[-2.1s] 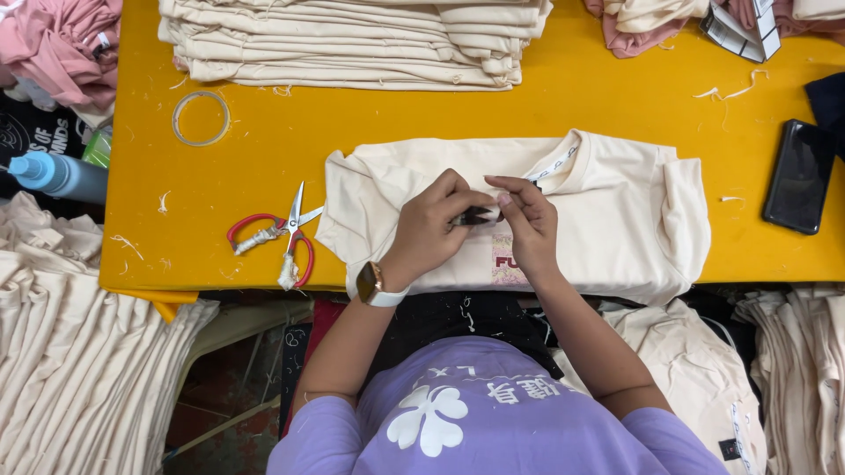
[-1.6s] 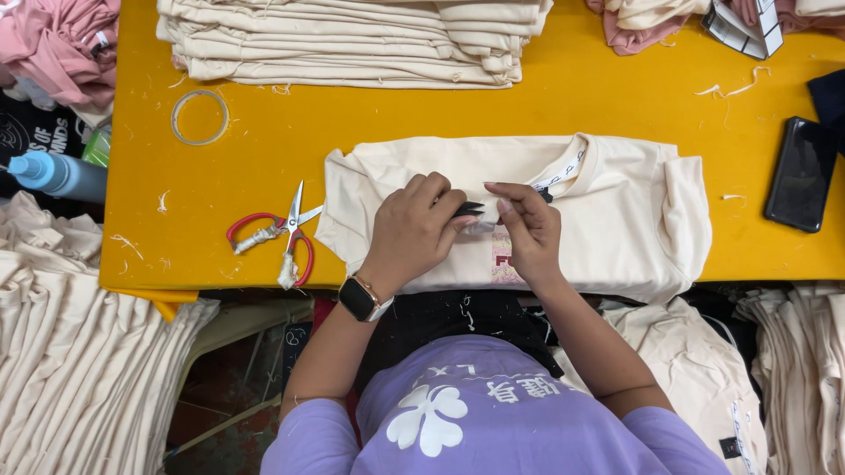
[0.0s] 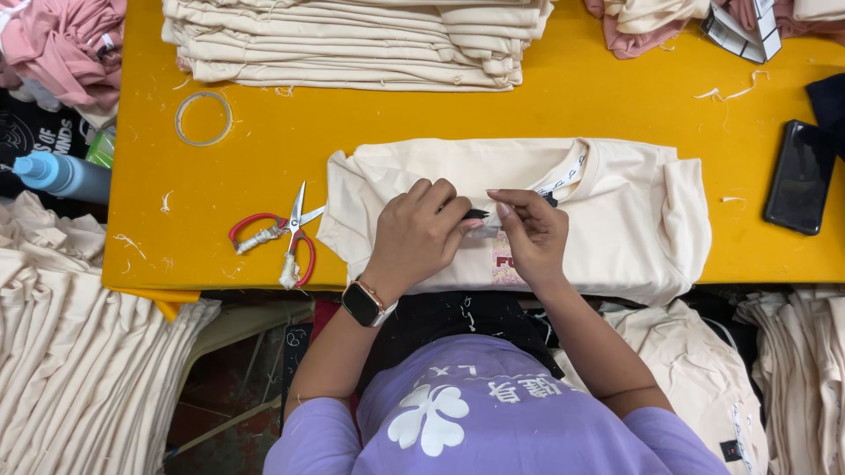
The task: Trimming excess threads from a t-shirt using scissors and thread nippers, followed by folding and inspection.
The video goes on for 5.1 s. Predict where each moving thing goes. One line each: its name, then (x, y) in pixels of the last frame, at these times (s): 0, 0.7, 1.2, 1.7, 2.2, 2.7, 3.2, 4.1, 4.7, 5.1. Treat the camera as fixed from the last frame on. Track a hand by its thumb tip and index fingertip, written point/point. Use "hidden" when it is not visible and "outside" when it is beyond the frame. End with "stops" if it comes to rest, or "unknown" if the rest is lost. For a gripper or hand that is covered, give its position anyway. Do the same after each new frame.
left hand: (478, 217)/(465, 209) (478, 219)/(464, 206) (480, 222)/(466, 209) (489, 235)/(481, 210) (472, 218)/(460, 199) stops

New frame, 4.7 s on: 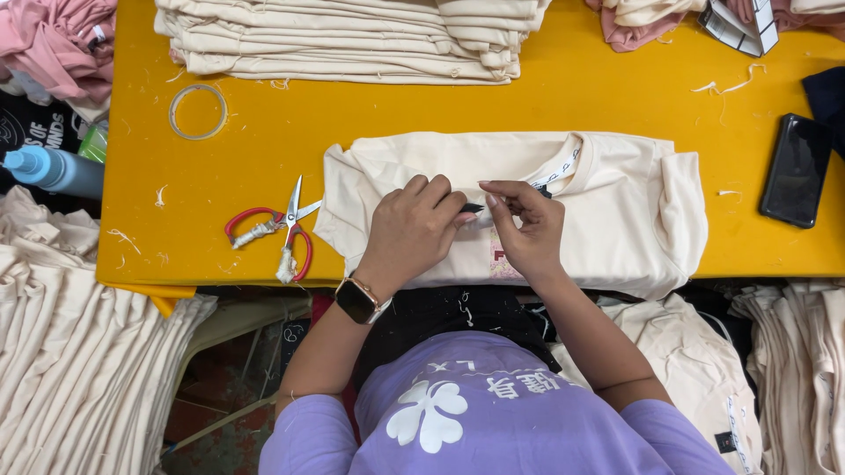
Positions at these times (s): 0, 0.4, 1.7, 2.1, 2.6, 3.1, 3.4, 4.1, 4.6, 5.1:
black thread nippers: (469, 207) (465, 208) (431, 172) (376, 170) (355, 107) (440, 87) (475, 110) (479, 119) (508, 135) (493, 126)
left hand: (471, 214)/(459, 202) (469, 215)/(458, 204) (441, 182)/(442, 171) (397, 183)/(387, 171) (364, 121)/(352, 103) (440, 110)/(432, 88) (483, 121)/(474, 108) (482, 126)/(478, 115) (510, 143)/(502, 134) (501, 131)/(489, 122)
right hand: (489, 193)/(481, 182) (490, 190)/(481, 181) (500, 191)/(489, 178) (493, 204)/(504, 165) (554, 148)/(563, 121) (602, 118)/(610, 105) (521, 154)/(509, 143) (518, 114)/(509, 118) (530, 107)/(523, 114) (523, 150)/(530, 139)

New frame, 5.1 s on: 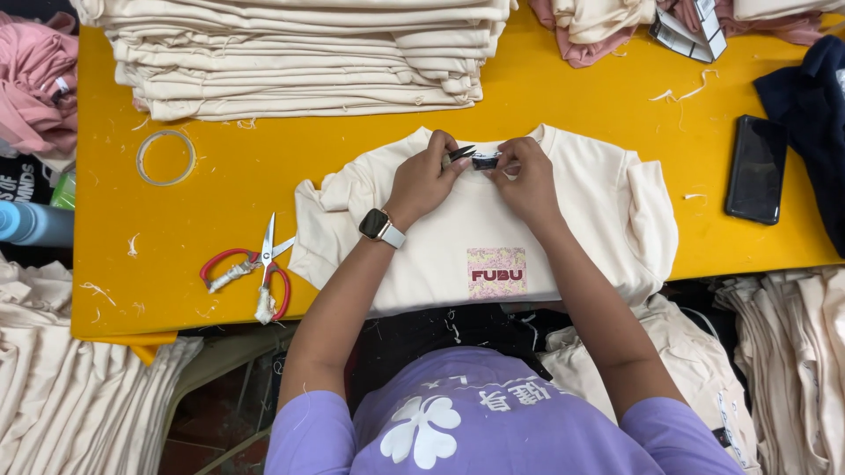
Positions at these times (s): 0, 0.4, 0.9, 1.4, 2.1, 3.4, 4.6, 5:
black thread nippers: (458, 154) (466, 170) (471, 171) (465, 165) (415, 124) (430, 235) (484, 208) (484, 208)
left hand: (466, 159)/(454, 151) (469, 178)/(459, 165) (476, 174)/(467, 164) (473, 171)/(463, 160) (429, 141)/(413, 120) (451, 258)/(427, 231) (478, 213)/(473, 211) (479, 211)/(475, 207)
right hand: (491, 173)/(497, 162) (493, 162)/(495, 163) (493, 175)/(488, 164) (494, 161)/(496, 160) (554, 133)/(562, 115) (550, 239)/(556, 225) (503, 210)/(501, 208) (507, 208)/(506, 206)

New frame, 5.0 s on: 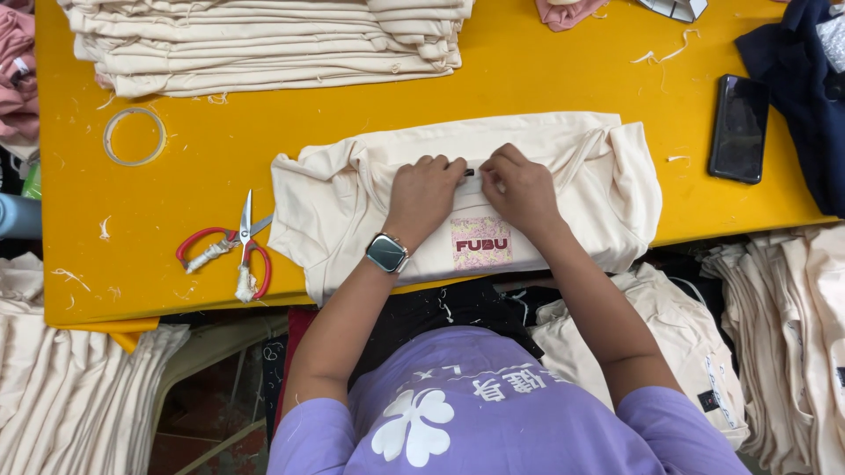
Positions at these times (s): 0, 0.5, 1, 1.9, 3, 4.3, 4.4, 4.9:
black thread nippers: (465, 173) (422, 191) (344, 174) (368, 191) (404, 217) (386, 202) (386, 202) (396, 205)
left hand: (459, 176)/(456, 173) (428, 221)/(412, 183) (366, 177)/(367, 165) (372, 198)/(367, 183) (398, 215)/(405, 205) (392, 209)/(388, 200) (393, 209)/(386, 202) (399, 213)/(392, 198)
right hand: (488, 172)/(486, 170) (543, 193)/(566, 192) (591, 177)/(575, 159) (544, 206)/(546, 191) (411, 212)/(412, 208) (413, 224)/(409, 217) (410, 218)/(407, 217) (423, 195)/(423, 197)

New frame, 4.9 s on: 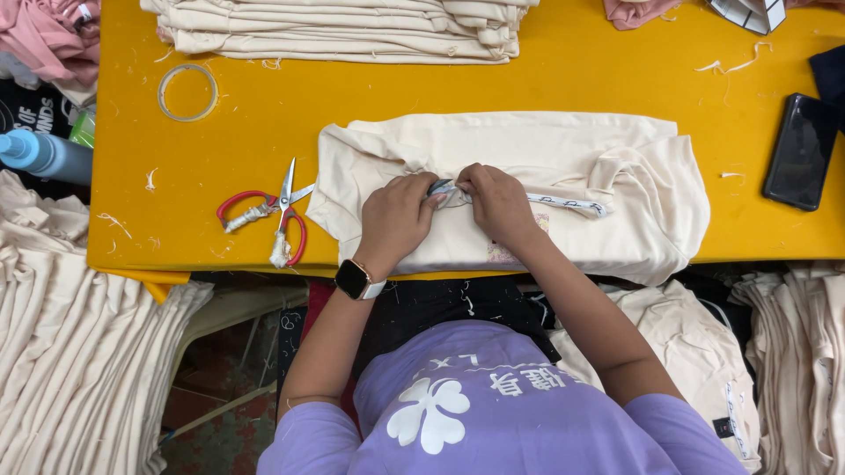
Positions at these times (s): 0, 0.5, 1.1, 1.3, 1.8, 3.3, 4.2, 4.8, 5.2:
black thread nippers: (438, 187) (450, 188) (431, 175) (519, 192) (553, 186) (560, 193) (557, 199) stops
left hand: (440, 196)/(434, 181) (445, 195)/(445, 180) (449, 193)/(430, 174) (519, 204)/(514, 183) (554, 195)/(551, 179) (557, 196)/(553, 185) (554, 203)/(555, 188) (551, 206)/(552, 184) (539, 203)/(550, 184)
right hand: (465, 181)/(464, 183) (464, 177)/(463, 180) (489, 222)/(496, 229) (577, 203)/(568, 200) (571, 196)/(572, 197) (575, 203)/(584, 197) (587, 198)/(578, 200) (645, 195)/(624, 210) (580, 212)/(589, 197)

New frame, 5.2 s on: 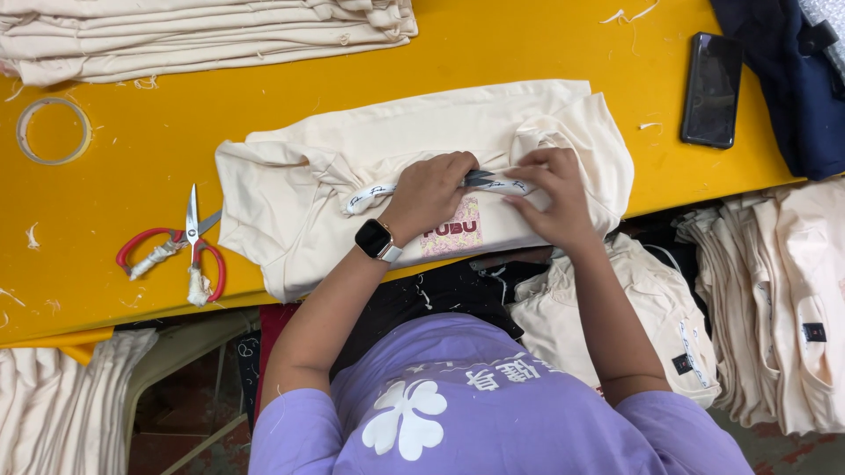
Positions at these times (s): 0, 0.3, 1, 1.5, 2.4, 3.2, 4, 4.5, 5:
black thread nippers: (477, 178) (473, 176) (486, 170) (451, 150) (490, 186) (488, 188) (487, 191) (506, 198) (489, 186)
left hand: (464, 188)/(472, 167) (473, 190)/(475, 171) (475, 176)/(486, 171) (464, 162)/(468, 158) (487, 195)/(481, 179) (484, 207)/(481, 182) (482, 209)/(480, 187) (504, 204)/(495, 189) (494, 200)/(484, 184)
right hand: (505, 192)/(510, 174) (493, 189)/(500, 186) (488, 200)/(503, 198) (489, 202)/(499, 198) (511, 180)/(511, 183) (509, 204)/(510, 188) (529, 186)/(531, 189) (522, 193)/(521, 197) (511, 198)/(513, 199)

